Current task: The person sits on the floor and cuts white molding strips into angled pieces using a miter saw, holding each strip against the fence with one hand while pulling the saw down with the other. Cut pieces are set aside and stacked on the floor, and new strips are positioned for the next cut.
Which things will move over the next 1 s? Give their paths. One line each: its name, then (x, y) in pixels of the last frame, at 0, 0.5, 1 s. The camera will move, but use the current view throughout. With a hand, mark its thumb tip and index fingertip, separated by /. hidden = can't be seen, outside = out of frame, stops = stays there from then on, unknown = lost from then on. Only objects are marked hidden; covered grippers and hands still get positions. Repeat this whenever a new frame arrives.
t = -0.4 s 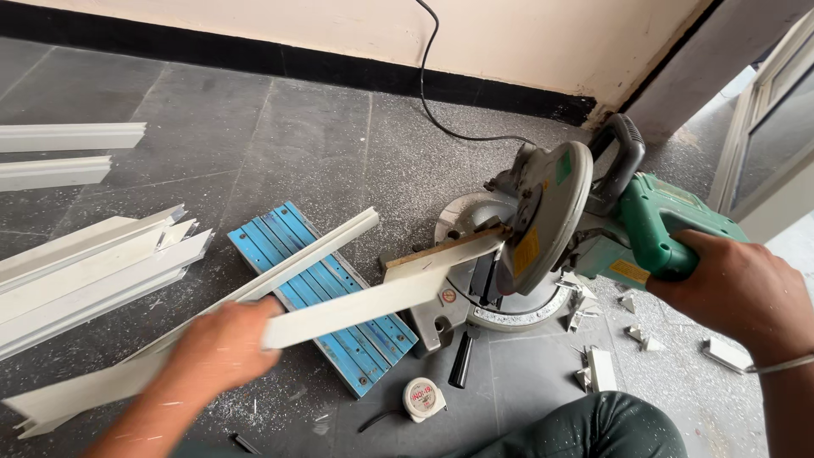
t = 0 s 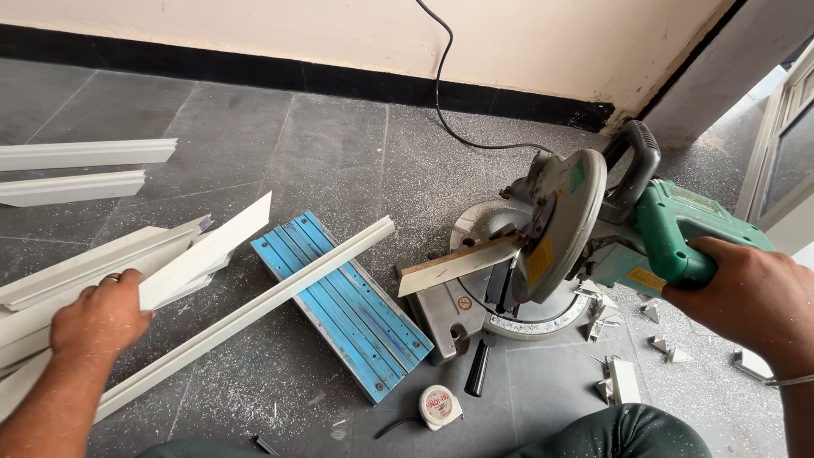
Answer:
white molding strip with angled ends: (127, 303) (162, 328) (162, 328)
white molding strip with square end: (229, 327) (225, 323) (261, 342)
left hand: (151, 318)/(132, 278) (246, 313)/(244, 296) (278, 350)/(272, 320)

